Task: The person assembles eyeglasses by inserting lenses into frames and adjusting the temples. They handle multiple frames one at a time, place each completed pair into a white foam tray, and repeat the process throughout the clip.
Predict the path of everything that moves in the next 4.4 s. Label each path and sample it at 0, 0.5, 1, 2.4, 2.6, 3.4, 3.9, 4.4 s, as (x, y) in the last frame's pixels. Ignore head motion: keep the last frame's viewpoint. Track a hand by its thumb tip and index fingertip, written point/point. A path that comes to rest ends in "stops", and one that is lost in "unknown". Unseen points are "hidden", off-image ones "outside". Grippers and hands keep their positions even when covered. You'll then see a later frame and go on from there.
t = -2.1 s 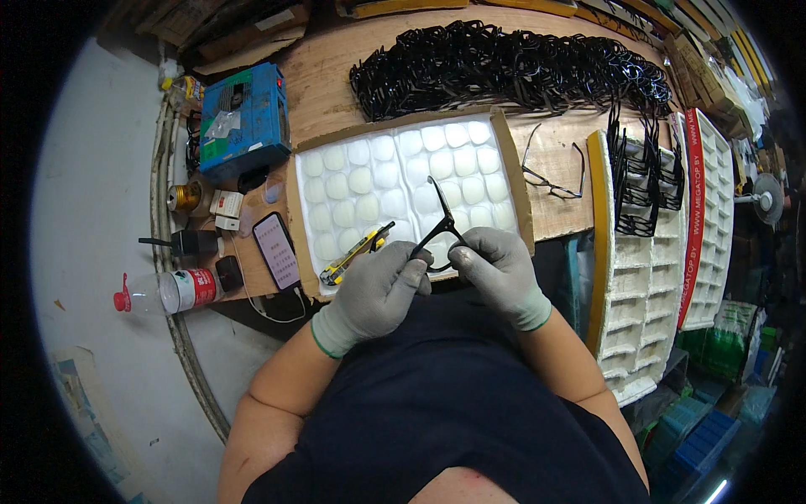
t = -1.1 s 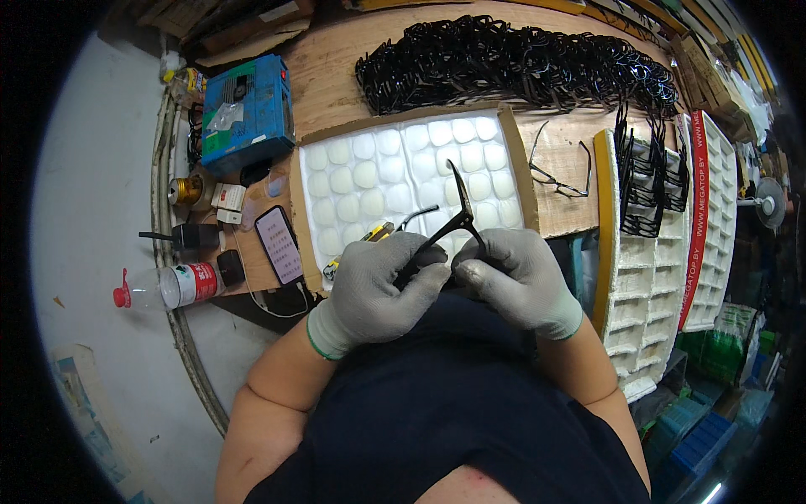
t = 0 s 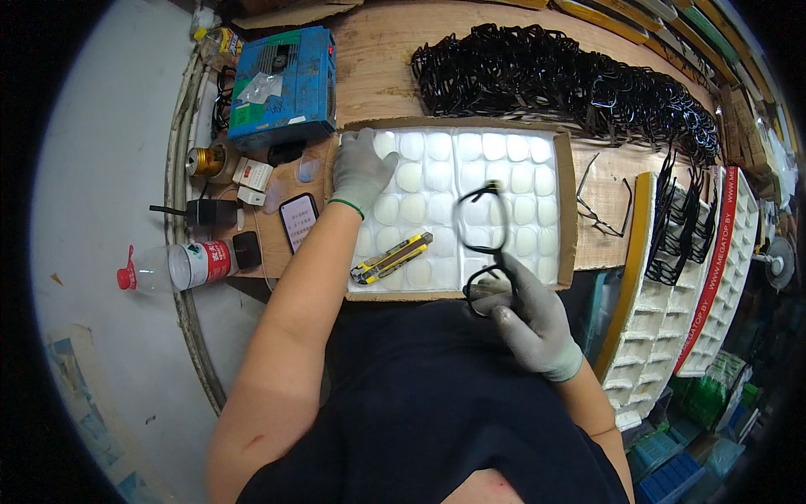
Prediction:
black eyeglasses: (487, 256) (503, 281) (501, 294) (522, 268) (519, 255) (600, 220) stops
black eyeglasses: hidden hidden hidden hidden hidden (423, 98) (385, 179) (450, 247)
clear lens: hidden (480, 293) (490, 299) (514, 275) hidden hidden hidden hidden
left hand: (390, 152)/(368, 135) (477, 281)/(472, 269) (486, 297)/(494, 292) (505, 290)/(503, 276) (498, 271)/(497, 253) (434, 82)/(431, 87) (377, 179)/(379, 170) (438, 265)/(445, 256)
right hand: (502, 318)/(494, 267) (496, 307)/(494, 280) (505, 310)/(482, 307) (517, 299)/(512, 284) (541, 269)/(534, 250) (603, 235)/(598, 214) (534, 180)/(537, 161) (516, 158)/(529, 143)

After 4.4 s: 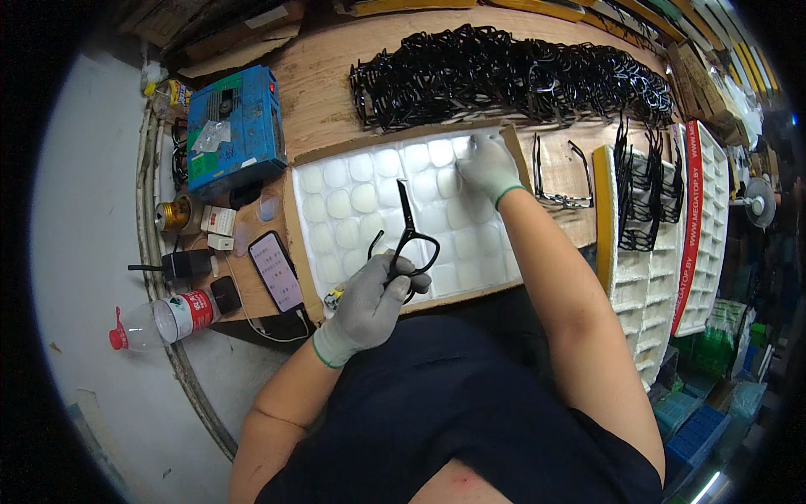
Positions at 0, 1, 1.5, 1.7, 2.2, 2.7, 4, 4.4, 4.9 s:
black eyeglasses: (411, 262) (455, 279) (463, 287) (474, 312) (476, 308) (447, 336) (462, 287) (460, 295) (454, 290)
clear lens: (467, 151) (462, 287) (460, 299) (472, 322) (490, 311) hidden hidden hidden hidden
left hand: (401, 281)/(408, 271) (444, 301)/(446, 297) (445, 319)/(444, 311) (452, 331)/(455, 319) (459, 335)/(461, 321) (444, 358)/(433, 341) (435, 294)/(430, 283) (438, 315)/(447, 299) (444, 311)/(444, 306)
right hand: (466, 161)/(477, 144) (478, 288)/(470, 287) (476, 306)/(472, 304) (490, 336)/(488, 325) (483, 322)/(479, 318) (481, 359)/(506, 288) (475, 315)/(473, 287) (467, 321)/(447, 324) (472, 311)/(458, 313)

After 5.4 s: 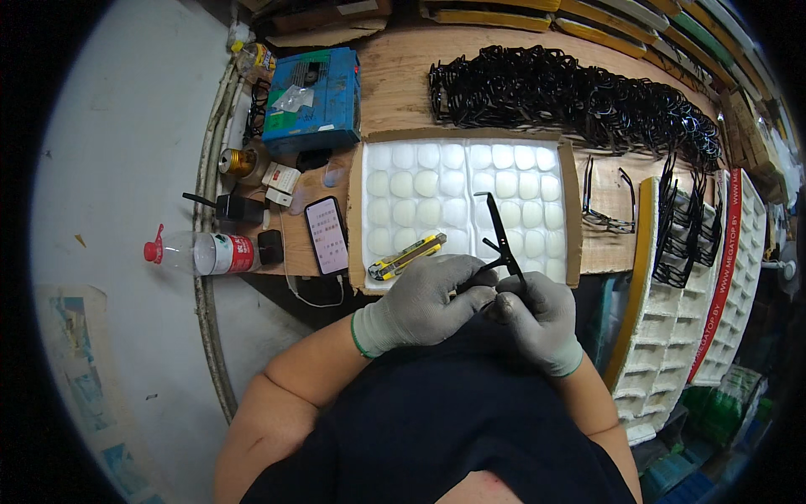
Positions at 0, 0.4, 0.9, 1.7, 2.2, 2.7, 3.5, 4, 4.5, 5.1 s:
black eyeglasses: (608, 224) (608, 224) (584, 220) (683, 281) hidden hidden hidden hidden hidden hidden
black eyeglasses: (608, 219) (608, 219) (590, 218) (688, 278) hidden hidden hidden hidden hidden hidden
black eyeglasses: (502, 270) (518, 277) (586, 213) (685, 274) hidden hidden hidden hidden hidden hidden
black eyeglasses: hidden hidden hidden hidden hidden hidden (397, 96) (505, 243) (501, 264) (497, 274)
yellow utility knife: (407, 257) (407, 257) (407, 257) (407, 257) (423, 248) (429, 267) (388, 274) stops
clear lens: hidden hidden hidden hidden hidden (509, 211) (522, 219) (511, 261) (505, 275) (510, 280)
left hand: (490, 296)/(486, 285) (506, 294)/(509, 275) (486, 301)/(482, 283) (529, 304)/(527, 292) (418, 256)/(408, 231) (419, 267)/(415, 241) (406, 94)/(404, 98) (494, 265)/(496, 259) (486, 289)/(485, 287) (490, 300)/(488, 293)
right hand: (503, 297)/(498, 295) (521, 291)/(511, 270) (591, 223)/(589, 215) (686, 293)/(686, 275) (664, 322)/(677, 306) (519, 234)/(516, 214) (526, 225)/(531, 220) (525, 262)/(525, 241) (515, 278)/(508, 285) (511, 299)/(506, 304)

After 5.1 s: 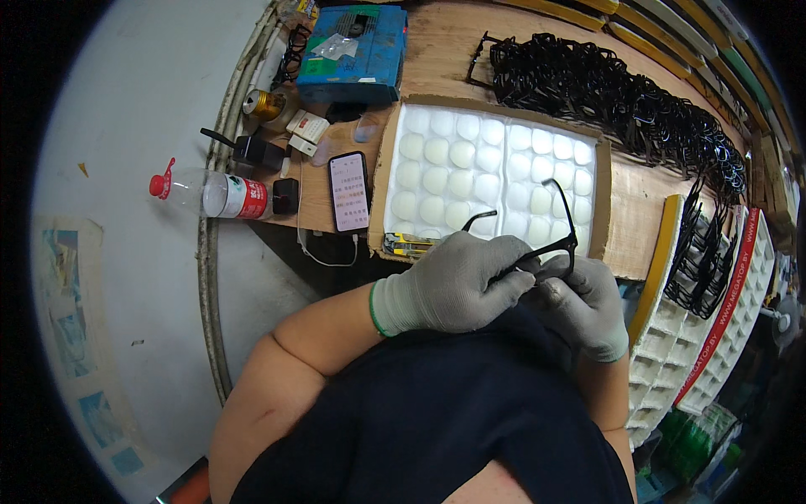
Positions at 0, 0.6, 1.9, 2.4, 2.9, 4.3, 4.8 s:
black eyeglasses: (535, 256) (516, 243) (516, 263) (514, 260) (508, 259) (631, 232) (631, 232)
black eyeglasses: (479, 60) (479, 60) (479, 60) (479, 60) (479, 60) (479, 62) (456, 149)
clear lens: (549, 265) (531, 249) hidden hidden hidden hidden hidden
left hand: (527, 282)/(523, 274) (507, 260)/(495, 251) (507, 250)/(505, 243) (521, 260)/(514, 260) (515, 280)/(506, 269) (489, 61)/(484, 71) (452, 155)/(445, 140)
right hand: (545, 284)/(537, 289) (521, 262)/(548, 239) (528, 278)/(513, 273) (535, 273)/(516, 277) (527, 279)/(515, 281) (584, 200)/(586, 186) (567, 290)/(575, 275)

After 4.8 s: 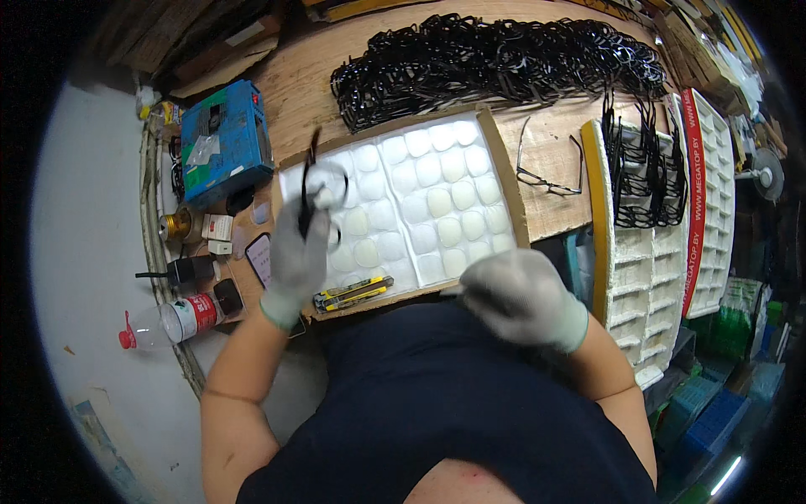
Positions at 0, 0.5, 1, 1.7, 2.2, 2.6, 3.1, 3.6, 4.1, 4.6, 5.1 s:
black eyeglasses: (317, 208) (380, 267) (427, 278) (420, 287) (417, 284) (425, 299) (419, 288) (421, 280) (435, 301) (435, 264) (398, 280)
clear lens: (455, 290) (391, 496) (441, 283) (424, 296) (420, 292) (426, 310) (419, 300) (428, 291) hidden hidden hidden
clear lens: hidden hidden hidden hidden hidden hidden hidden hidden hidden (361, 252) (390, 288)
left hand: (320, 212)/(313, 198) (370, 273)/(378, 263) (420, 307)/(428, 291) (406, 308)/(413, 309) (402, 302)/(405, 306) (407, 313)/(403, 326) (403, 315)/(411, 312) (405, 317)/(398, 312) (397, 280)/(394, 272) (361, 237)/(357, 236) (374, 286)/(379, 276)
right hand: (470, 299)/(468, 283) outside (455, 289)/(455, 273) (440, 296)/(433, 297) (433, 291)/(439, 302) (434, 327)/(441, 322) (436, 299)/(436, 314) (427, 313)/(433, 313) (427, 319)/(426, 292) (441, 291)/(438, 257) (418, 300)/(415, 312)

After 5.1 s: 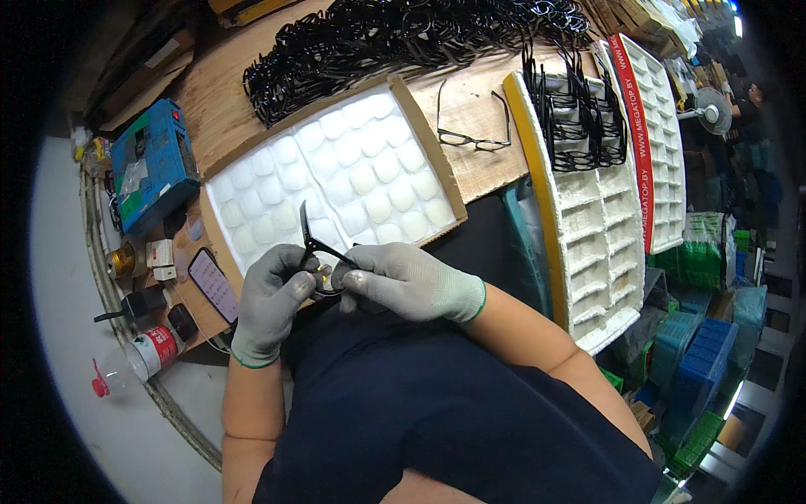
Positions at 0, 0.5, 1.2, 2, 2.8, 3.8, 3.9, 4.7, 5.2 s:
black eyeglasses: (326, 262) (339, 267) (375, 231) (476, 138) stops
black eyeglasses: hidden hidden hidden (215, 160) (360, 239) (358, 244) (365, 244) (362, 242) (349, 263)
clear lens: hidden hidden hidden hidden (366, 238) (361, 253) (367, 254) (377, 246) hidden
left hand: (306, 275)/(311, 264) (327, 285)/(331, 278) (353, 245)/(351, 235) (235, 157)/(229, 156) (348, 257)/(358, 255) (342, 270)/(351, 273) (349, 274)/(353, 273) (353, 272)/(354, 271) (327, 266)/(322, 264)
right hand: (350, 279)/(352, 294) (367, 284)/(364, 284) (413, 231)/(401, 215) (382, 152)/(386, 144) (379, 229)/(375, 219) (382, 257)/(381, 264) (384, 256)/(386, 265) (382, 262)/(383, 267) (354, 280)/(356, 230)

